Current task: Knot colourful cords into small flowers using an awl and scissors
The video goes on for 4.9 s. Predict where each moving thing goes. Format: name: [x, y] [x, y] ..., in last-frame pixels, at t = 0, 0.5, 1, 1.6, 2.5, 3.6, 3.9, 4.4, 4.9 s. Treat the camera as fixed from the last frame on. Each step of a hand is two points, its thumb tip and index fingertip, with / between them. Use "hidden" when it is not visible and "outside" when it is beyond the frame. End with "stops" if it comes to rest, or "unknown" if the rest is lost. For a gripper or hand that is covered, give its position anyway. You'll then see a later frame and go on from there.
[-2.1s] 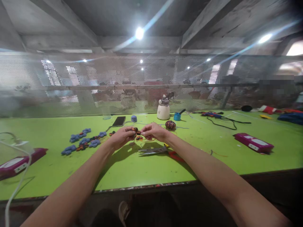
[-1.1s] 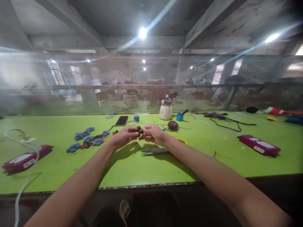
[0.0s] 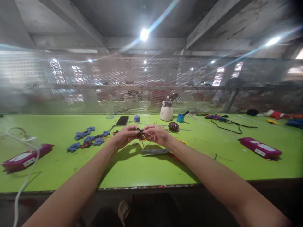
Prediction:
left hand: [140, 132]/[140, 131] [141, 132]/[140, 131] [140, 131]/[138, 130] [141, 130]/[139, 129] [139, 130]/[137, 125] [140, 135]/[141, 123] [142, 136]/[142, 124] [139, 137]/[141, 127] [139, 139]/[143, 128]

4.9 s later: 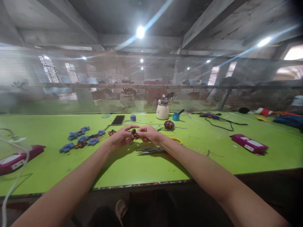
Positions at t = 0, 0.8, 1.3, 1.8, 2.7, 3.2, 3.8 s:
multicoloured cord flower: [134, 134] [137, 131] [140, 129] [139, 130] [137, 131] [137, 130] [137, 135]
left hand: [134, 137]/[139, 126] [137, 135]/[140, 125] [136, 136]/[139, 128] [133, 130]/[138, 128] [137, 132]/[133, 131] [136, 132]/[136, 129] [139, 136]/[136, 136]
right hand: [136, 132]/[140, 134] [139, 130]/[139, 129] [139, 128]/[140, 129] [138, 129]/[139, 129] [142, 127]/[145, 128] [141, 125]/[140, 128] [143, 125]/[142, 123]

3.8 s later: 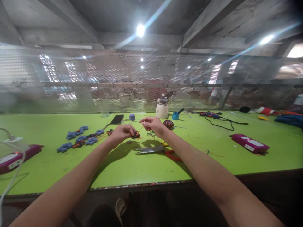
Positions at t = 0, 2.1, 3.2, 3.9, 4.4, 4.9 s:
multicoloured cord flower: [135, 134] [135, 137] [132, 137] [129, 139] stops
scissors with orange and yellow handles: [163, 149] [163, 149] [163, 149] [167, 146] [164, 144] [156, 144]
left hand: [137, 135]/[134, 136] [136, 141]/[137, 138] [136, 133]/[136, 135] stops
right hand: [141, 124]/[140, 123] [140, 132]/[137, 131] [155, 136]/[154, 136] [173, 151]/[168, 147] [167, 156]/[162, 150] [150, 145]/[156, 151]

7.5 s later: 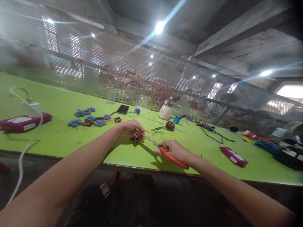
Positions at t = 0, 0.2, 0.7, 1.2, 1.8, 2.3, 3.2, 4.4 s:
multicoloured cord flower: [137, 135] [137, 135] [137, 134] [138, 133] [137, 131] [134, 130] [142, 132] [147, 123]
scissors with orange and yellow handles: [160, 147] [160, 147] [161, 147] [162, 148] [176, 142] stops
left hand: [146, 132]/[144, 134] [146, 133]/[144, 133] [145, 132]/[144, 133] [144, 129]/[143, 130] [145, 124]/[145, 128] [144, 119]/[144, 127] [136, 126]/[136, 127] [146, 127]/[148, 124]
right hand: [155, 151]/[161, 154] [155, 152]/[160, 153] [155, 151]/[163, 155] [158, 154]/[162, 154] [179, 145]/[176, 140] [135, 134]/[134, 133] [142, 130]/[142, 132] [148, 123]/[149, 125]

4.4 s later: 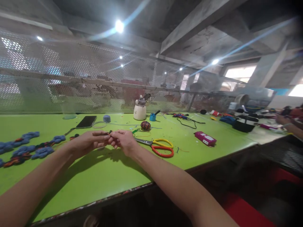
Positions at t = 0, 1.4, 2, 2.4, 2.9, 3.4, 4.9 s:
multicoloured cord flower: [110, 134] [101, 128] [100, 128] [107, 133] [107, 136] stops
green lighter: [135, 131] [132, 120] [116, 137] [117, 138] [119, 140] stops
left hand: [110, 140]/[112, 135] [100, 127]/[101, 124] [100, 129]/[98, 126] [105, 132]/[104, 130] [105, 131]/[108, 130] [107, 134]/[108, 133] [106, 135]/[106, 133]
right hand: [111, 134]/[111, 137] [129, 121]/[130, 120] [111, 138]/[111, 136] [115, 139]/[114, 141] [117, 142]/[118, 146] [117, 141]/[119, 146] [117, 140]/[115, 143]

